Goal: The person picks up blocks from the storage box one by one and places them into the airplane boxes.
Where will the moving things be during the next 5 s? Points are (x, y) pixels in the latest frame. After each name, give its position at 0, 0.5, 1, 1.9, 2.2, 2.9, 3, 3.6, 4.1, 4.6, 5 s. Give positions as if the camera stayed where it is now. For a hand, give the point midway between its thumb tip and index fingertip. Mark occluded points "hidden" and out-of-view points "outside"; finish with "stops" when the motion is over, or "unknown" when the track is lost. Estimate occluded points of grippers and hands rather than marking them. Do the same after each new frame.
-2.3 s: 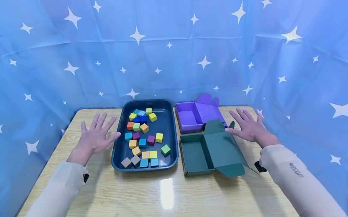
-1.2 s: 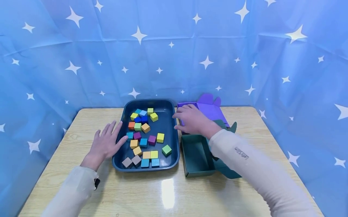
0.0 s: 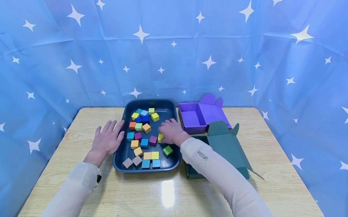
yellow block: (161, 138) (161, 136) (169, 124) (189, 111) (186, 110) (183, 110) stops
right hand: (163, 138) (164, 136) (173, 124) (192, 111) (190, 109) (187, 112) (186, 112) (186, 112) (185, 107) (165, 124) (158, 139)

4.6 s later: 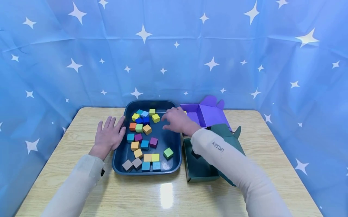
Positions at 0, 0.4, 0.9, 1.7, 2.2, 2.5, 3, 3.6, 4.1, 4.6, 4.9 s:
purple block: (153, 142) (153, 142) (152, 142) (157, 132) (171, 113) (185, 106) (191, 109) (189, 113) stops
right hand: (166, 125) (158, 140) (156, 145) (161, 134) (176, 114) (189, 107) (195, 110) (194, 114) (193, 111) (174, 124) (169, 144)

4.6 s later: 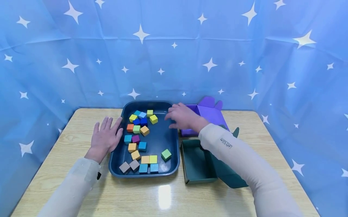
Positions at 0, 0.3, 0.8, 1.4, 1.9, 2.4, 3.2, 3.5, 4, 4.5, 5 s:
green block: (166, 155) (166, 155) (166, 154) (165, 153) (169, 120) (191, 107) (192, 114) stops
right hand: (172, 125) (167, 146) (169, 157) (168, 154) (173, 121) (195, 110) (198, 112) (198, 113) (180, 112) (154, 127) (148, 130)

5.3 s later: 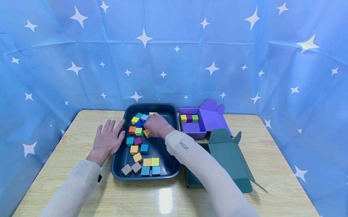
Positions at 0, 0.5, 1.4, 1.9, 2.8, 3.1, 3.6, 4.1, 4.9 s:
orange block: (147, 133) (157, 119) (188, 120) (185, 124) stops
yellow block: (155, 121) (155, 121) (155, 121) (155, 121) (155, 121) (155, 121) (155, 121) (154, 121) (161, 112)
right hand: (151, 134) (161, 121) (192, 124) (189, 126) (188, 120) (177, 113) (160, 120) (158, 120) (166, 112)

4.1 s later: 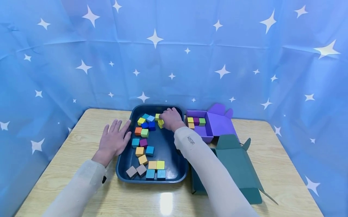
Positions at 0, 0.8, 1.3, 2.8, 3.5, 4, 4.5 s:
yellow block: (161, 124) (168, 115) (195, 114) (198, 126) stops
right hand: (165, 122) (174, 115) (199, 115) (202, 126) (177, 135) (163, 164) (164, 167)

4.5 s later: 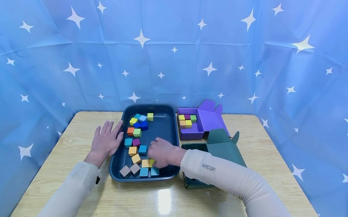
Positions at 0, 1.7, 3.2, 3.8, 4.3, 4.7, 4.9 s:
yellow block: (152, 162) (166, 129) (193, 122) stops
right hand: (156, 164) (170, 130) (200, 124) (199, 122) (178, 120) (157, 133) (150, 139)

